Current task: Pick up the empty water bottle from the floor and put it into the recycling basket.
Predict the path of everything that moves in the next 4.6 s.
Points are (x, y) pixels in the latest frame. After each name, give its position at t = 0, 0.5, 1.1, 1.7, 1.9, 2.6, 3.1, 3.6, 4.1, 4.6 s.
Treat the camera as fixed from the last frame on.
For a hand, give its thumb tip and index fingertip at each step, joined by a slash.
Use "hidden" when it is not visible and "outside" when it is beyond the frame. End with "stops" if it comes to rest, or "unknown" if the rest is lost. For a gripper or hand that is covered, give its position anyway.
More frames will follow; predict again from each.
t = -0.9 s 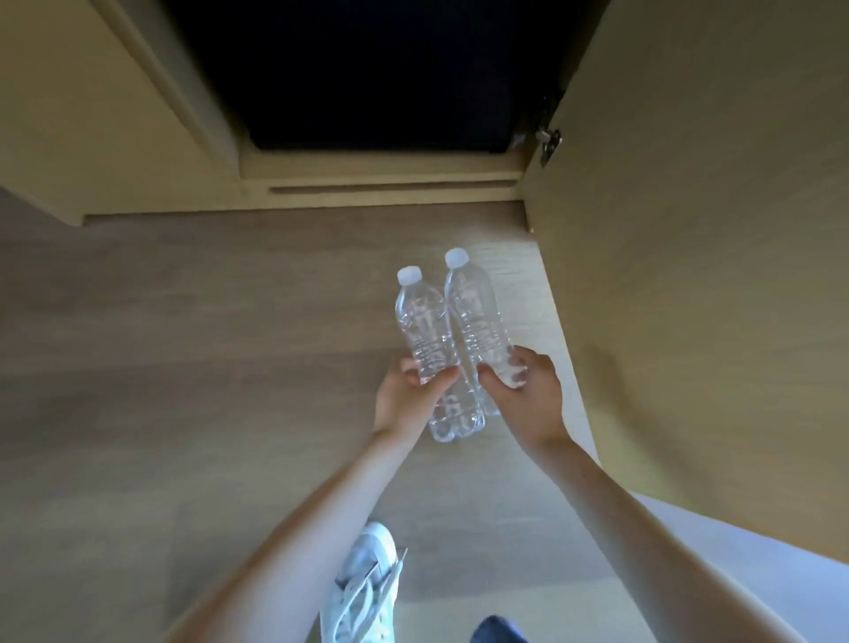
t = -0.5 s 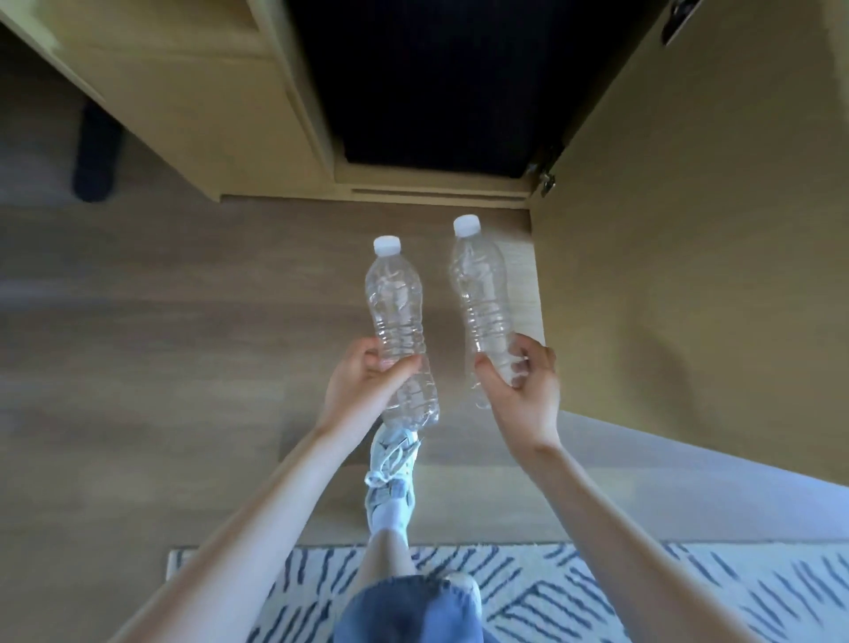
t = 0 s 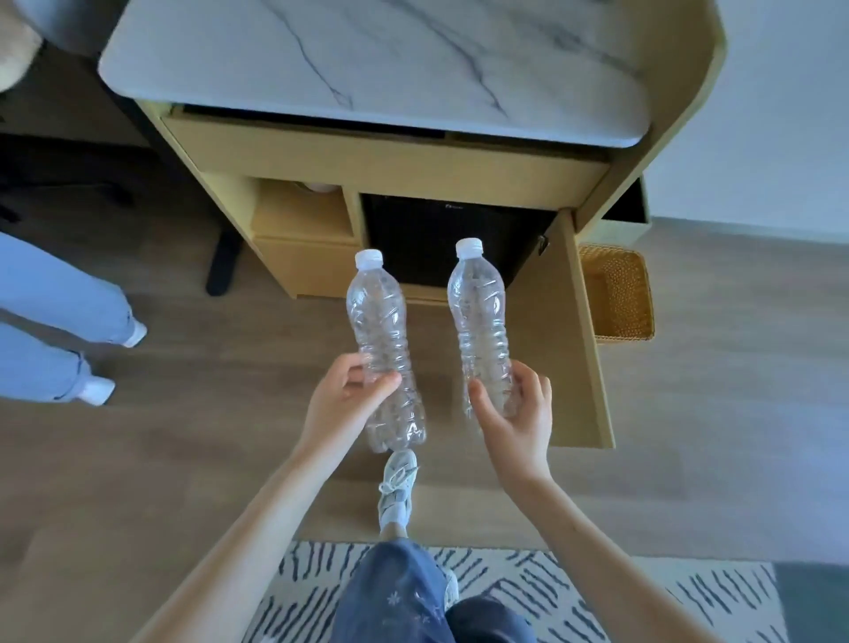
clear empty water bottle with white cap: (385, 353) (511, 266) outside outside outside outside outside outside (748, 171) (603, 272)
clear empty water bottle with white cap: (482, 337) (647, 253) outside outside outside outside outside outside (779, 167) (630, 268)
left hand: (398, 381)/(382, 363) (530, 308)/(507, 277) outside outside outside outside outside outside (767, 179)/(738, 177) (615, 276)/(595, 275)
right hand: (473, 389)/(497, 369) (619, 325)/(666, 293) outside outside outside outside outside outside (782, 190)/(788, 185) (632, 280)/(638, 277)

